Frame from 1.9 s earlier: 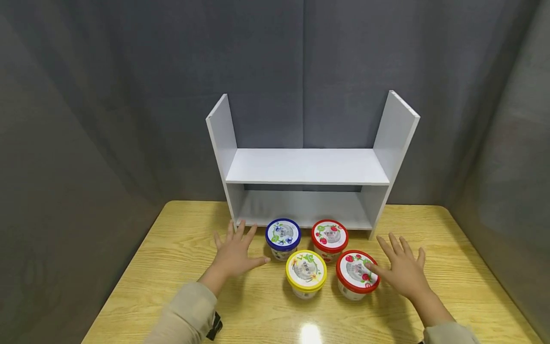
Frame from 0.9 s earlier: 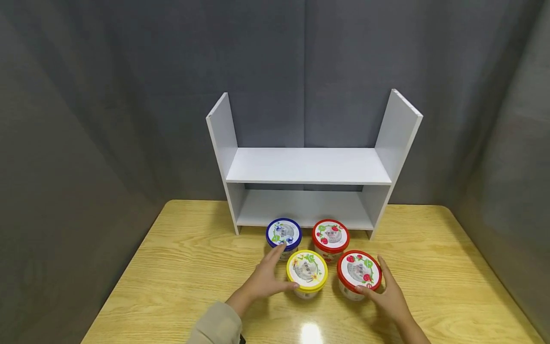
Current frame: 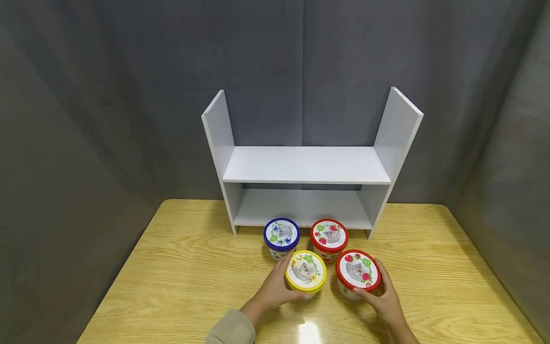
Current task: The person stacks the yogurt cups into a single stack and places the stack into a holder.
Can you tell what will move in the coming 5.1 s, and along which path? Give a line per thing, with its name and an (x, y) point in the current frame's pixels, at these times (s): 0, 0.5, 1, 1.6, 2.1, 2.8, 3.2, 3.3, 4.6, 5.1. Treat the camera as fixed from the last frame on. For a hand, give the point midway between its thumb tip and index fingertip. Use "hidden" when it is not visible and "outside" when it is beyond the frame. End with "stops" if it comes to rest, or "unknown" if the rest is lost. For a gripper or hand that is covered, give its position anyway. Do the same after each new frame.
yellow-lidded yogurt cup: (306, 275) (306, 275) (308, 269) (320, 251) (337, 250) (360, 255) (365, 259) stops
left hand: (300, 264) (302, 265) (303, 259) (315, 242) (331, 239) (354, 243) (359, 246) (358, 246) (308, 233) (286, 233)

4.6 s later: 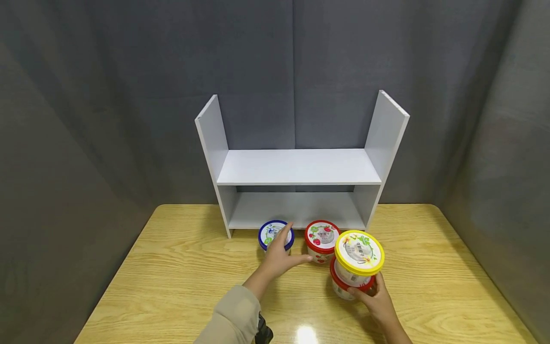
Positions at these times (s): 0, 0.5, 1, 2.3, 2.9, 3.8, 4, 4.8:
blue-lidded blueberry yogurt cup: (275, 240) (275, 240) (276, 240) (278, 245) (288, 239) (322, 218) (333, 219) (367, 237)
left hand: (302, 234) (281, 234) (273, 233) (275, 237) (283, 231) (314, 208) (323, 208) (356, 222)

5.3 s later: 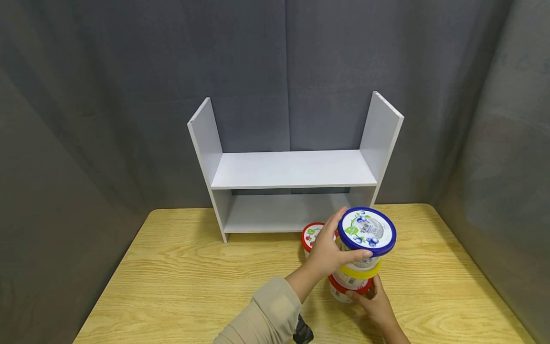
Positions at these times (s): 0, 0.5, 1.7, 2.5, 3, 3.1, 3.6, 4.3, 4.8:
left hand: (355, 224) (356, 225) (324, 221) (310, 230) (312, 233) (313, 234) (316, 235) (312, 234) (308, 230)

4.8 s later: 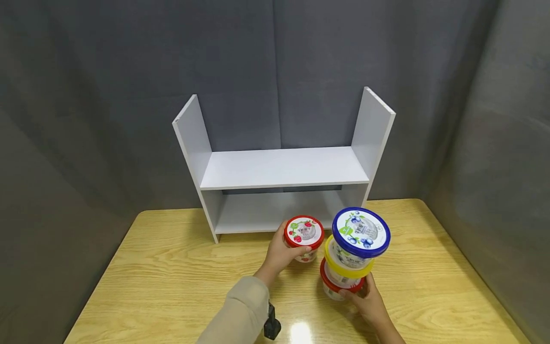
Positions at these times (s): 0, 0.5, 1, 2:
red-lidded strawberry yogurt cup: (304, 238) (303, 229) (303, 214) (332, 188)
left hand: (301, 229) (297, 221) (295, 206) (317, 179)

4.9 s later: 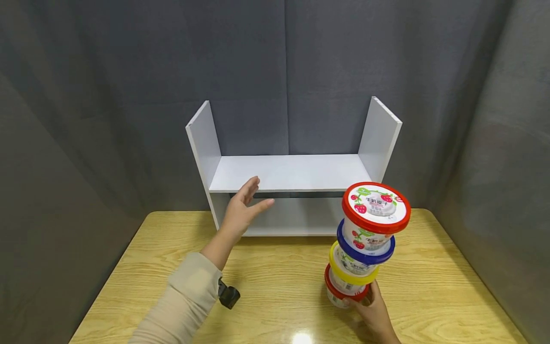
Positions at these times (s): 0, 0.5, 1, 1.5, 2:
left hand: (267, 187) (228, 179) (207, 175) (209, 176) (219, 176)

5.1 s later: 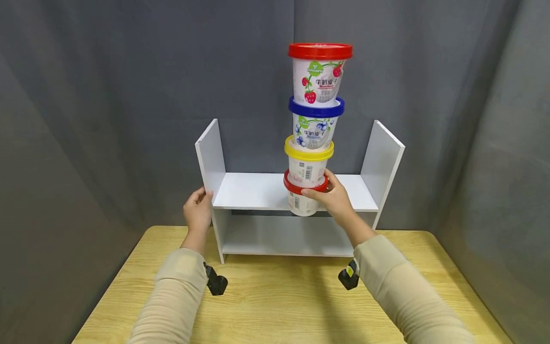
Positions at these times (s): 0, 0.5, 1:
left hand: (214, 188) (213, 194) (212, 200)

